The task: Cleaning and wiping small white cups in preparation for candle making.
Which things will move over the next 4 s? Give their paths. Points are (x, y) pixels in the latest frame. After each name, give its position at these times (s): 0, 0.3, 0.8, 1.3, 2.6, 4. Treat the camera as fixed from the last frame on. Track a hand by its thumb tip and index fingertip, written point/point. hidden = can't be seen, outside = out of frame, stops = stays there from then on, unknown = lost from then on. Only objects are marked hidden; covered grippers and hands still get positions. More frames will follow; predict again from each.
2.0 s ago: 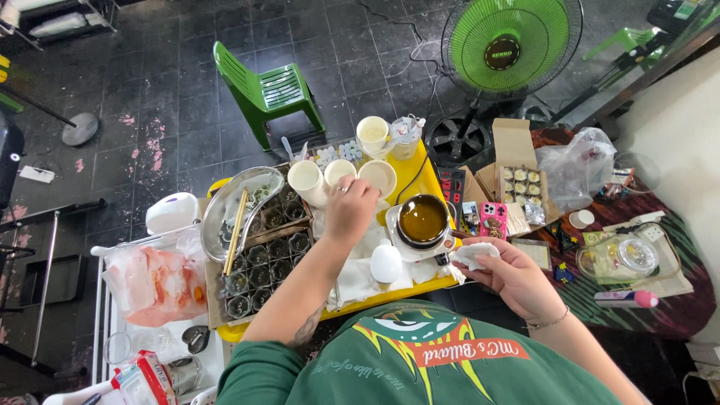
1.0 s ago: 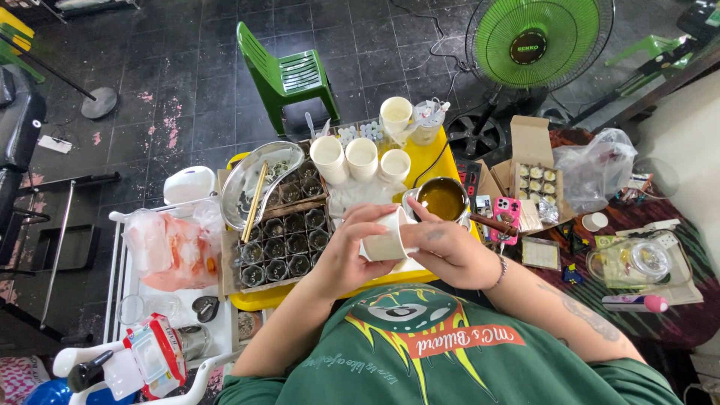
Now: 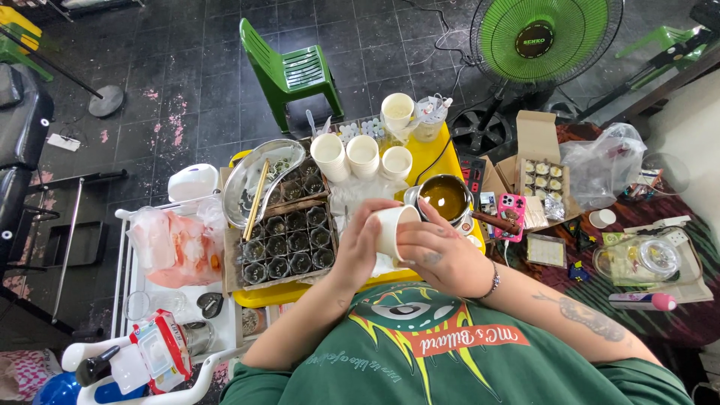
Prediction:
small white cup: (396, 231) (389, 233) (395, 220) (394, 241) (398, 250) (361, 253)
white wiping tissue: (425, 244) (426, 241) (426, 235) (409, 217) (437, 260) hidden
left hand: (377, 218)/(394, 210) (382, 237)/(384, 210) (385, 245)/(376, 198) (358, 215)/(389, 217) (405, 291)/(388, 230) (364, 280)/(358, 271)
right hand: (406, 263)/(392, 250) (402, 266)/(395, 251) (411, 249)/(405, 240) (412, 266)/(394, 257) (415, 289)/(424, 270) (370, 243)/(357, 225)

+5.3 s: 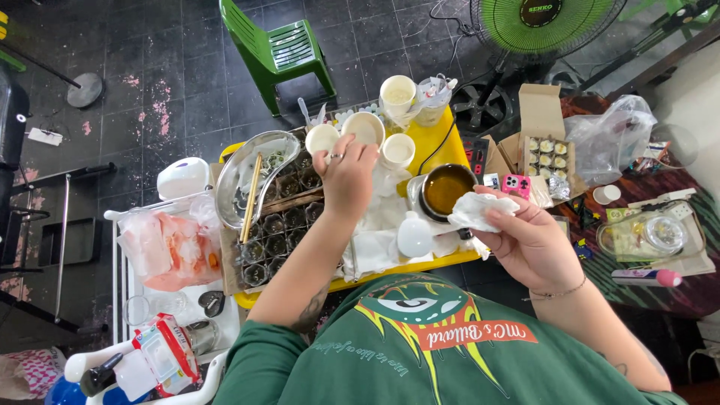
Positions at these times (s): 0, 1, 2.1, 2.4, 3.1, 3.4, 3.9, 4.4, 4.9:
small white cup: (397, 151) (397, 145) (420, 188) (418, 203) (416, 219) (429, 230) (415, 218) (430, 226) (423, 216)
white wiping tissue: (480, 210) (503, 215) (433, 200) (432, 216) (418, 220) (426, 208) (414, 211) (415, 196) (439, 176)
left hand: (374, 154)/(374, 151) (394, 164)/(400, 160) (423, 208)/(424, 188) (427, 231)/(426, 217) (425, 246)/(426, 224) (420, 260)/(427, 255) (423, 245)/(429, 214) (420, 255)/(435, 248) (414, 245)/(423, 236)
right hand: (496, 211)/(479, 191) (517, 210)/(498, 197) (433, 216)/(418, 190) (428, 190)/(411, 177) (422, 241)/(412, 218) (436, 194)/(414, 202) (429, 236)/(411, 221) (426, 191)/(406, 197) (461, 165)/(430, 165)

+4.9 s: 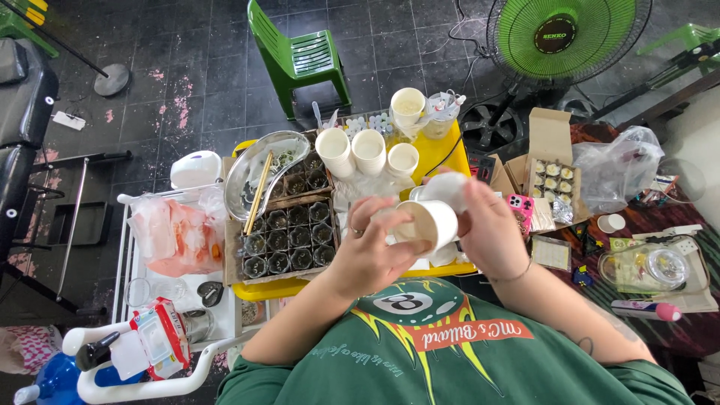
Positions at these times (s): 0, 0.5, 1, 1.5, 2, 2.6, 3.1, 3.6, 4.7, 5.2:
small white cup: (426, 226) (404, 230) (405, 239) (404, 233) (400, 240) (381, 223) (373, 225) (364, 227) (399, 246) (377, 135)
white wiping tissue: (446, 190) (448, 200) (437, 225) (425, 254) (403, 267) (372, 255) (362, 261) (372, 259) (443, 252) (509, 240)
left hand: (415, 254)/(425, 246) (423, 256)/(381, 201) (417, 254)/(395, 231) (421, 260)/(401, 214) (365, 215)/(406, 212) (346, 197)/(370, 186) (336, 204)/(369, 199) (338, 255)/(341, 211) (397, 281)/(396, 222) (391, 150)/(380, 117)
right hand: (468, 181)/(438, 179) (466, 192)/(443, 188) (421, 282)/(404, 253) (422, 275)/(410, 236) (420, 259)/(398, 257) (390, 256)/(363, 239) (374, 261)/(359, 243) (363, 262)/(357, 246) (425, 278)/(438, 264) (502, 240)/(507, 233)

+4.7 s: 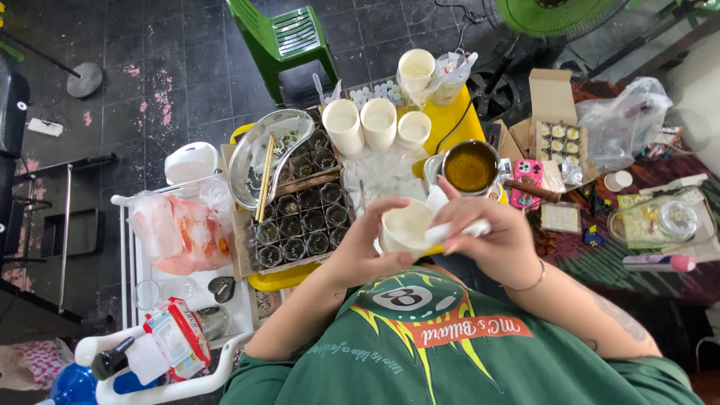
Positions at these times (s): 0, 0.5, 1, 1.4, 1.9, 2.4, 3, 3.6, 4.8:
small white cup: (406, 228) (376, 113) stops
small white cup: (413, 128) (413, 128) (412, 130) (409, 133) (415, 124) (391, 155) (403, 157) (404, 158) (379, 172)
white wiping tissue: (457, 228) (516, 210) (529, 194) (527, 191) (527, 187) (453, 201) hidden hidden hidden
white plastic bottle: (436, 213) (436, 213) (436, 213) (436, 213) (436, 213) (432, 201) (417, 205) (417, 199) (423, 205)
left hand: (411, 263)/(403, 204) (387, 131)/(373, 98) (417, 149)/(424, 139) (409, 151)/(409, 150) (423, 146)/(413, 148) (396, 176)/(393, 159) (402, 177)/(403, 150) (408, 178)/(405, 150) (386, 181)/(372, 153)
right hand: (441, 257)/(453, 241) (509, 211)/(514, 203) (518, 198)/(519, 194) (520, 192)/(520, 190) (511, 193)/(511, 190) (446, 233)/(441, 186) (408, 231)/(410, 186) (407, 229)/(408, 183) (398, 190)/(389, 183)

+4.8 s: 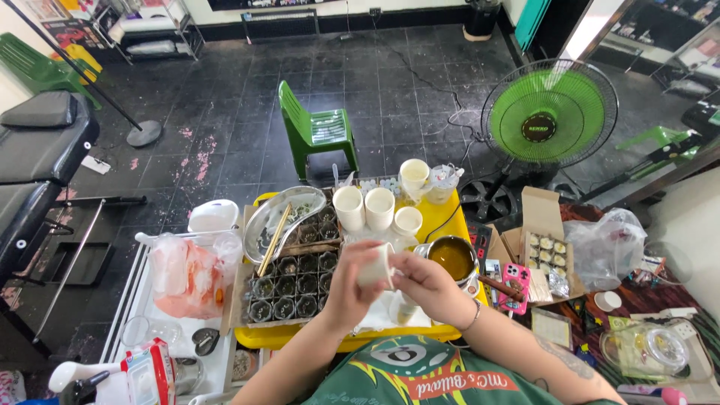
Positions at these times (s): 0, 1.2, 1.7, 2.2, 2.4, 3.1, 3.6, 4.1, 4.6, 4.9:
small white cup: (377, 267) (401, 262) (401, 277) (395, 263) (393, 263) (394, 260) (402, 285) (408, 266) (431, 265) (430, 258)
white wiping tissue: hidden hidden hidden (418, 278) hidden hidden hidden hidden hidden (462, 268)
left hand: (382, 275)/(374, 247) (405, 283)/(392, 249) (384, 272)/(402, 258) (401, 282)/(385, 244) (387, 266)/(389, 240) (396, 276)/(386, 239) (392, 252)/(412, 265) (401, 256)/(412, 242) (439, 290)/(447, 264) (432, 282)/(453, 276)
right hand: (393, 284)/(385, 276) (408, 291)/(409, 273) (403, 313)/(408, 299) (414, 295)/(403, 279) (404, 300)/(397, 279) (406, 302)/(395, 277) (427, 315)/(403, 295) (443, 278)/(430, 268) (463, 259)/(442, 249) (467, 245)/(442, 241)

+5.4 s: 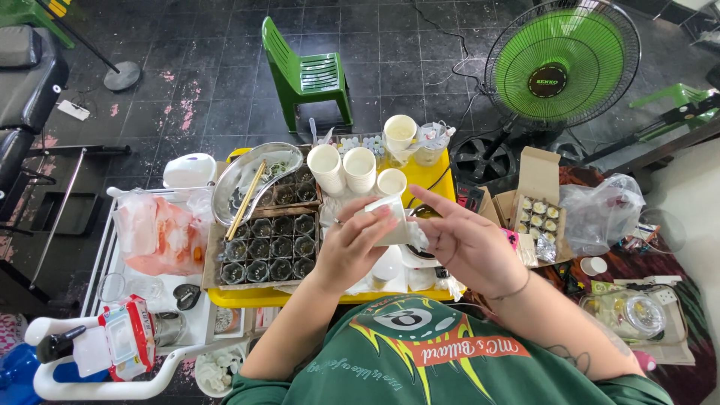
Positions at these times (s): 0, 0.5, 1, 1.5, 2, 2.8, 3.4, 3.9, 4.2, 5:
small white cup: (388, 222) (382, 222) (373, 229) (364, 229) (350, 173) (366, 157) stops
small white cup: (391, 182) (391, 182) (391, 182) (391, 182) (391, 182) (391, 182) (400, 171) (401, 166) (391, 214) (391, 258)
white wiping tissue: (416, 235) (405, 226) (416, 235) (427, 242) (437, 250) (464, 270) (467, 275) (467, 267) (460, 220) (399, 226)
left hand: (389, 242)/(395, 223) (385, 241)/(397, 223) (351, 216)/(369, 208) (347, 215)/(365, 214) (355, 192)/(336, 149) (403, 194)/(403, 186) (398, 187)/(401, 183) (406, 186)/(397, 179) (394, 229)/(393, 209) (390, 286)/(390, 273)
right hand: (438, 218)/(413, 191) (398, 242)/(406, 186) (391, 266)/(371, 256) (388, 259)/(368, 236) (457, 243)/(457, 218) (482, 261)/(480, 241) (489, 266)/(483, 249) (476, 267)/(481, 242) (465, 238)/(472, 226) (411, 228)/(391, 224)

